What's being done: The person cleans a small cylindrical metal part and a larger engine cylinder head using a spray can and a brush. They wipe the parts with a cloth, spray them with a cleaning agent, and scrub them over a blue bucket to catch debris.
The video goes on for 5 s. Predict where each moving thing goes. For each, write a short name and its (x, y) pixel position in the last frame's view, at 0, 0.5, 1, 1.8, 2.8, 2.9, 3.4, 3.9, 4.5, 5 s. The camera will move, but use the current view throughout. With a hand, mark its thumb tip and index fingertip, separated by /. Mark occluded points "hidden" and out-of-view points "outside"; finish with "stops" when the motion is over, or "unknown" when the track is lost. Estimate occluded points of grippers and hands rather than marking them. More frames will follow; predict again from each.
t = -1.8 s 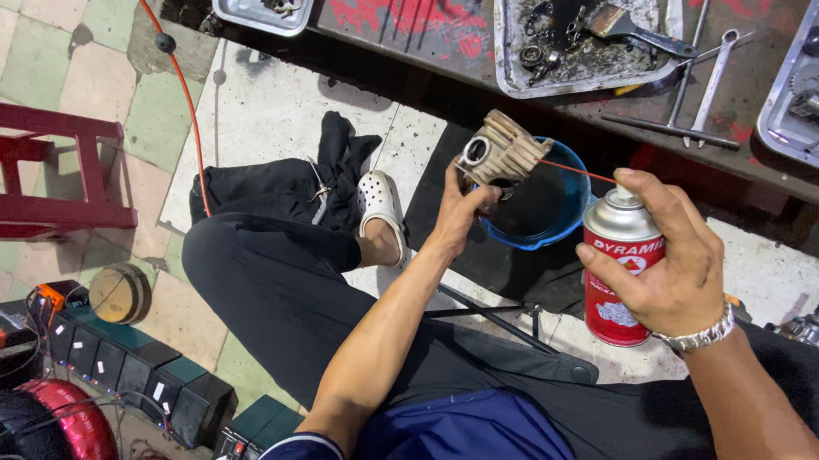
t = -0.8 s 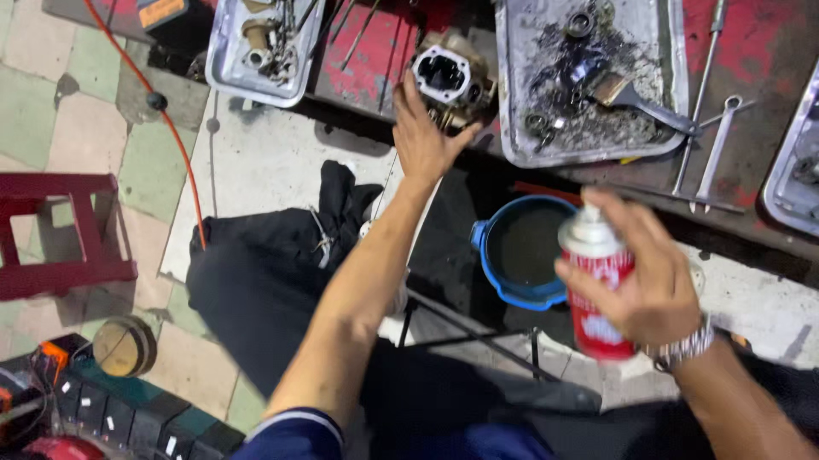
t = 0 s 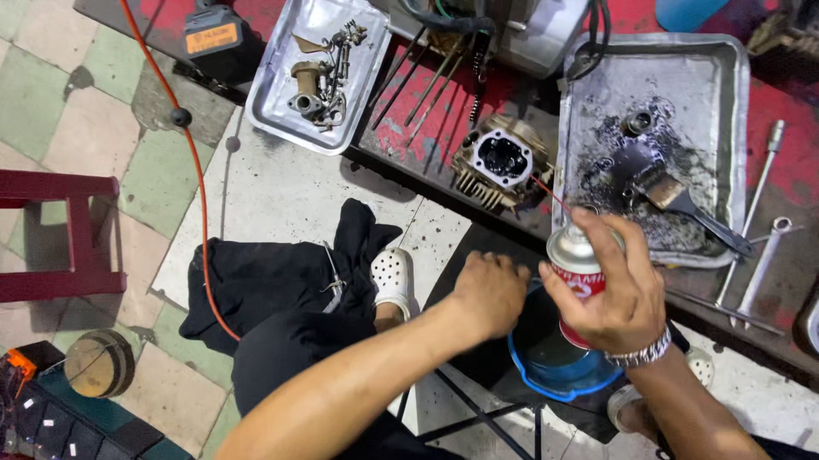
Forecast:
red spray can with straw: (584, 284) (534, 171) (515, 156) (536, 176) (518, 174) (516, 172) (500, 168) (486, 148) (540, 202) (507, 306)
left hand: (512, 300)/(513, 276) (519, 310)/(521, 286) (520, 310)/(522, 290) (520, 308)/(526, 284) (524, 308)/(526, 287) (522, 309)/(524, 288) (525, 308)/(530, 278) (524, 310)/(528, 278) (544, 304)/(526, 233) (529, 310)/(512, 254)
right hand: (545, 266)/(580, 208) (543, 247)/(573, 184) (534, 237)/(566, 175) (556, 258)/(597, 191) (540, 249)/(564, 191) (539, 247)/(562, 191) (531, 247)/(554, 189) (527, 250)/(552, 189) (552, 250)/(599, 177) (508, 285)/(538, 212)

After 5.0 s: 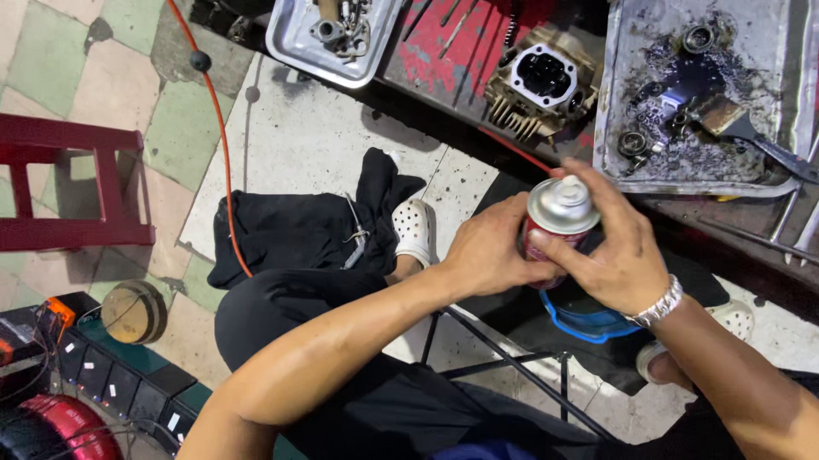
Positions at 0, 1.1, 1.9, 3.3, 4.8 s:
red spray can with straw: (557, 227) outside (425, 1) stops
black-handled paintbrush: (750, 133) (750, 133) (750, 133) (750, 133) (729, 109)
small cylindrical metal part: hidden hidden (595, 154) (770, 271) (660, 106)
left hand: (559, 269)/(541, 212) (427, 33)/(380, 1) (605, 177)/(602, 163) (745, 279)/(777, 239) (661, 136)/(675, 111)
right hand: (536, 243)/(572, 163) (618, 303)/(621, 249) (744, 356)/(770, 277) outside/(812, 297) (734, 99)/(747, 94)

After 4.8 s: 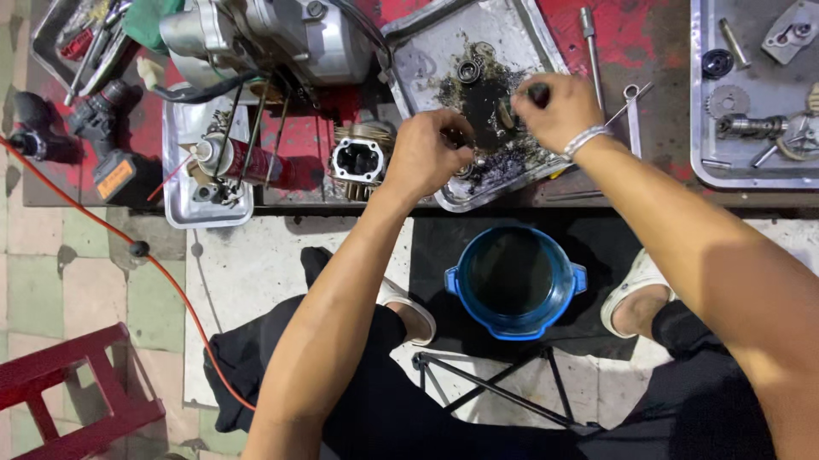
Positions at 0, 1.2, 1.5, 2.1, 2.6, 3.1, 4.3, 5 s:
black-handled paintbrush: (522, 105) (524, 161) (512, 163) (510, 166) (518, 164) (518, 151) (516, 148) (554, 111)
small cylindrical metal part: (454, 137) (466, 109) (461, 111) (461, 130) (458, 131) (456, 126) (454, 126) (461, 140)
left hand: (467, 155)/(467, 135) (465, 115)/(460, 100) (457, 121)/(458, 105) (457, 143)/(461, 124) (454, 143)/(458, 125) (456, 139)/(457, 119) (444, 137)/(445, 119) (460, 155)/(460, 133)
right hand: (522, 97)/(531, 88) (516, 173)/(509, 147) (532, 191)/(495, 159) (541, 197)/(500, 169) (515, 177)/(504, 153) (512, 166)/(518, 143) (513, 159)/(513, 141) (554, 119)/(549, 105)

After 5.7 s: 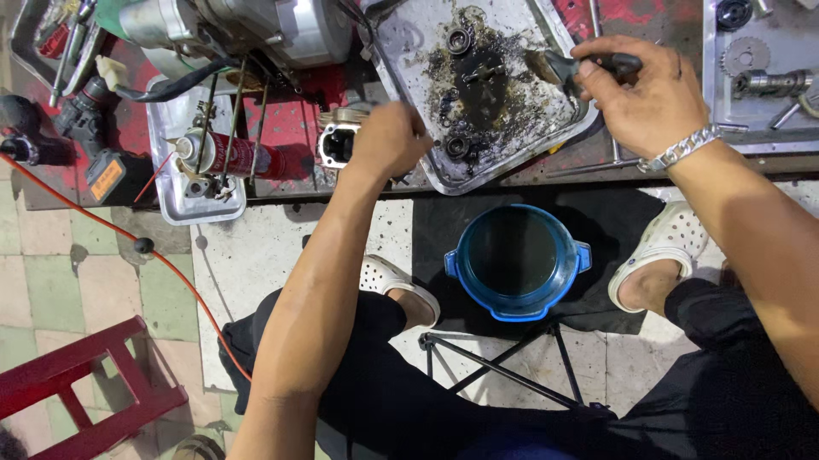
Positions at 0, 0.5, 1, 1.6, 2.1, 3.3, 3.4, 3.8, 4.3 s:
engine cylinder head: (340, 139) (340, 139) (340, 139) (361, 119) (420, 20) outside outside stops
black-handled paintbrush: (582, 68) (581, 88) (549, 100) (543, 114) (548, 112) (538, 73) (533, 80) (498, 91) (526, 97)
left hand: (426, 143)/(420, 135) (431, 155)/(421, 141) (406, 167)/(393, 145) (352, 159)/(350, 85) (387, 104)/(353, 9) outside (488, 46)/(470, 77) (503, 87)/(511, 101) (549, 124)/(527, 113)
right hand: (585, 72)/(580, 57) (591, 89)/(580, 78) (557, 121)/(545, 98) (552, 131)/(541, 111) (548, 124)/(538, 106) (540, 116)/(523, 91) (533, 128)/(519, 88) (617, 89)/(636, 52) (615, 99)/(656, 79)

